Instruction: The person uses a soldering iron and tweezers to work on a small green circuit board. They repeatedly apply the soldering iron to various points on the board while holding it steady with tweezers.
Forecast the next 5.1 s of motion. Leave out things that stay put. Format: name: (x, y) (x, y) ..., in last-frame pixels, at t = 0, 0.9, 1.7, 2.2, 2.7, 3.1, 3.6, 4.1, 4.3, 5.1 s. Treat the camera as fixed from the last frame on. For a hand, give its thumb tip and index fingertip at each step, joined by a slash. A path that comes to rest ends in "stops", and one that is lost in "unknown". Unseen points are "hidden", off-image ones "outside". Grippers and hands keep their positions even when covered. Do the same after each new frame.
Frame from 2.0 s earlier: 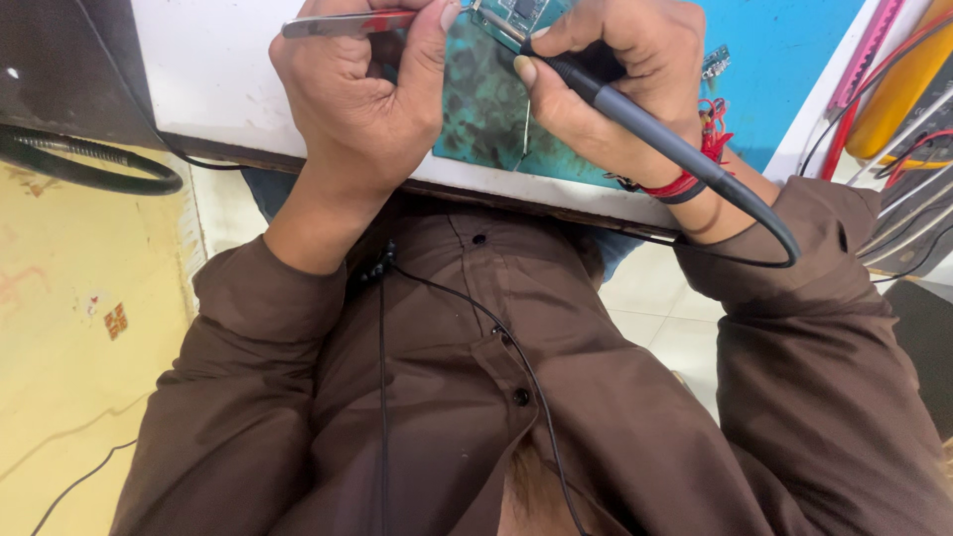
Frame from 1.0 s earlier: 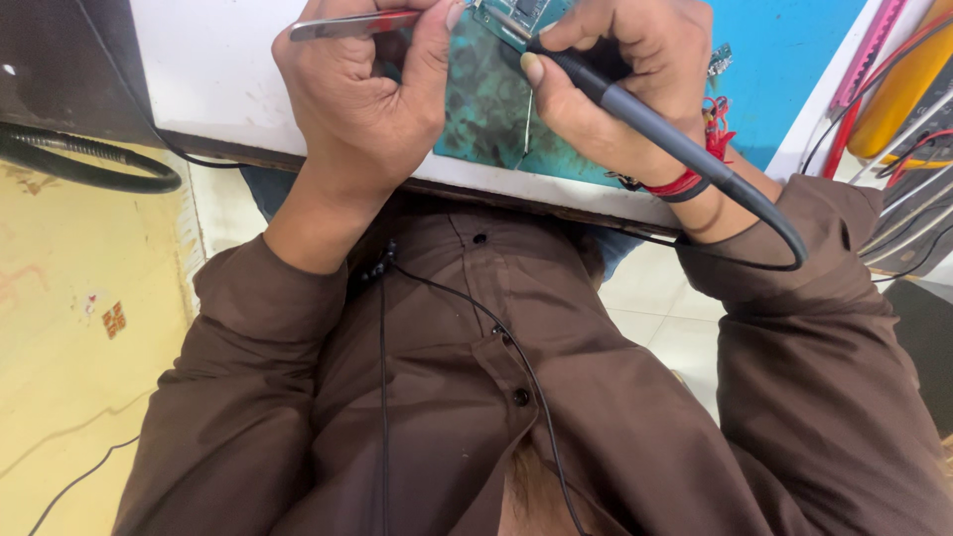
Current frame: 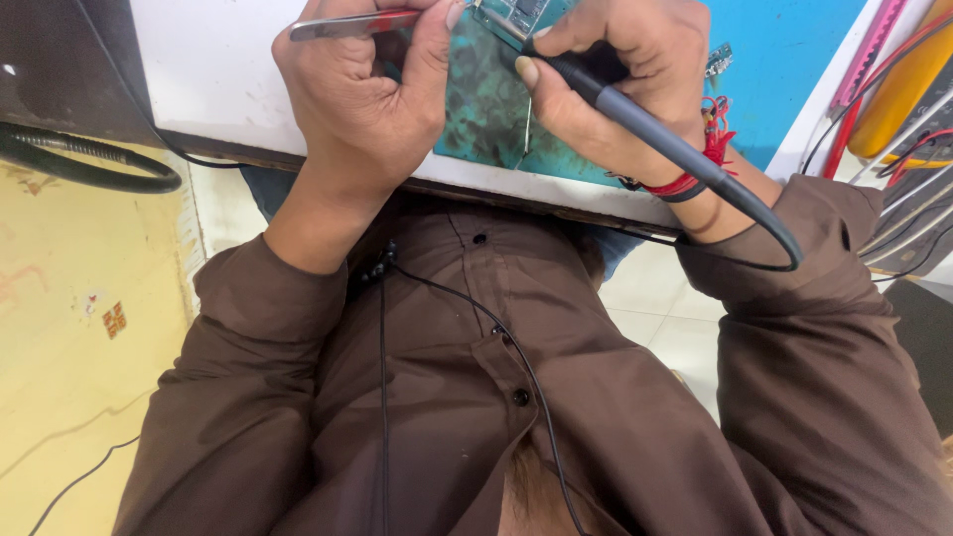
soldering iron with black and grey handle: (605, 97) (605, 96) (619, 92) (643, 102) (669, 97) (662, 99) (651, 97) (623, 83) stops
left hand: (449, 1)/outside (448, 3)/outside (448, 1)/outside outside outside/(426, 3) outside (437, 1)/(422, 1) outside outside outside/(432, 2)
right hand: (530, 61)/(553, 50) (533, 63)/(551, 47) (542, 54)/(564, 43) (568, 52)/(600, 39) (594, 38)/(626, 35) (590, 45)/(622, 40) (573, 46)/(608, 40) (548, 40)/(584, 27) (544, 40)/(583, 33) (543, 42)/(582, 40)

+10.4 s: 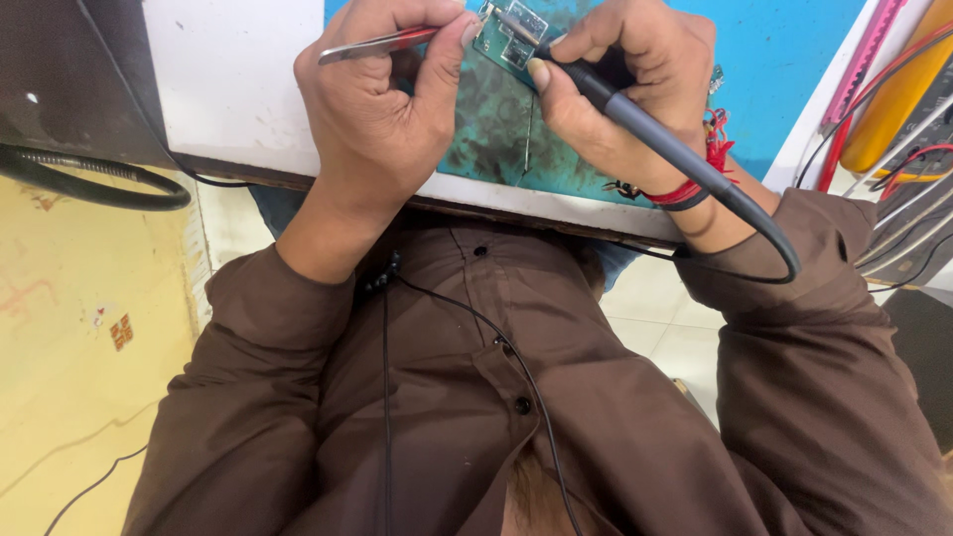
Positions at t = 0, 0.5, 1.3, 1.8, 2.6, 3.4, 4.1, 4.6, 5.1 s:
left hand: (470, 18)/(455, 18) (468, 17)/(454, 17) (465, 10)/(455, 4) (468, 10)/outside (470, 13)/outside (466, 14)/outside (465, 13)/(454, 1) stops

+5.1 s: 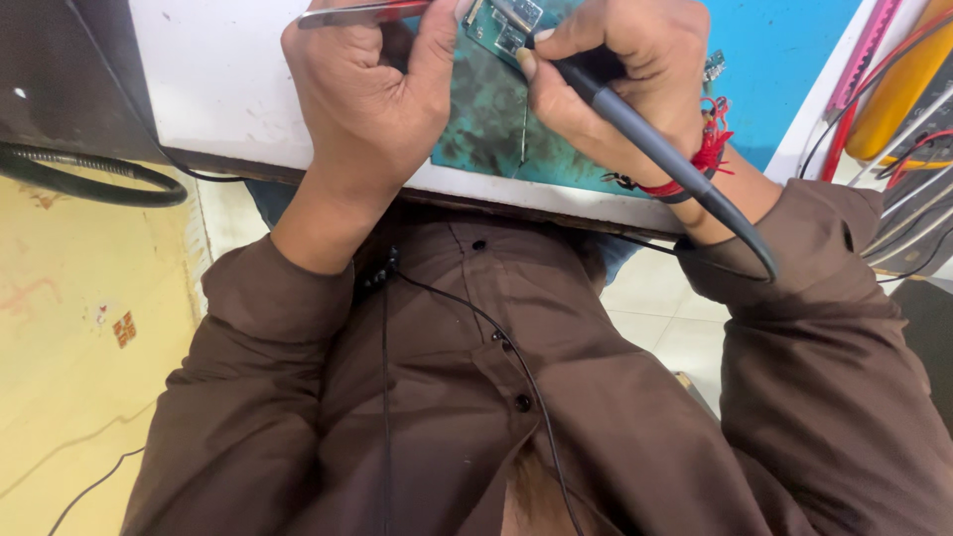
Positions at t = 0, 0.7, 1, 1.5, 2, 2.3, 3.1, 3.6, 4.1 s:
soldering iron with black and grey handle: (600, 98) (602, 93) (604, 93) (605, 93) (607, 94) (607, 94) (606, 96) (620, 95) (640, 83)
right hand: (541, 57)/(558, 56) (539, 51)/(555, 46) (539, 53)/(554, 46) (537, 51)/(553, 44) (540, 53)/(554, 48) (534, 54)/(556, 46) (539, 57)/(556, 51) (544, 52)/(571, 43) (559, 29)/(598, 34)

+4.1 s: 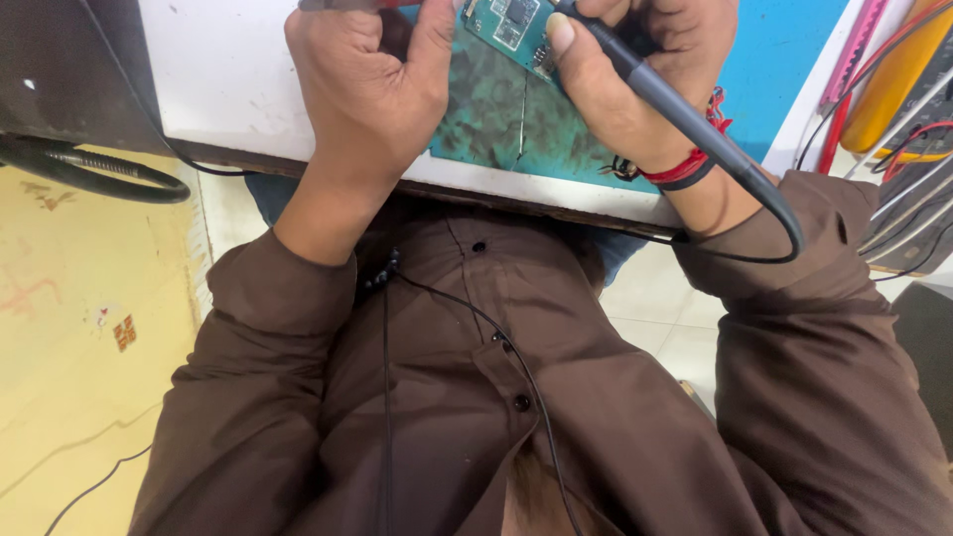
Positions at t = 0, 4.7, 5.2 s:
red and silver tweezers: (372, 2) (346, 7) (343, 13)

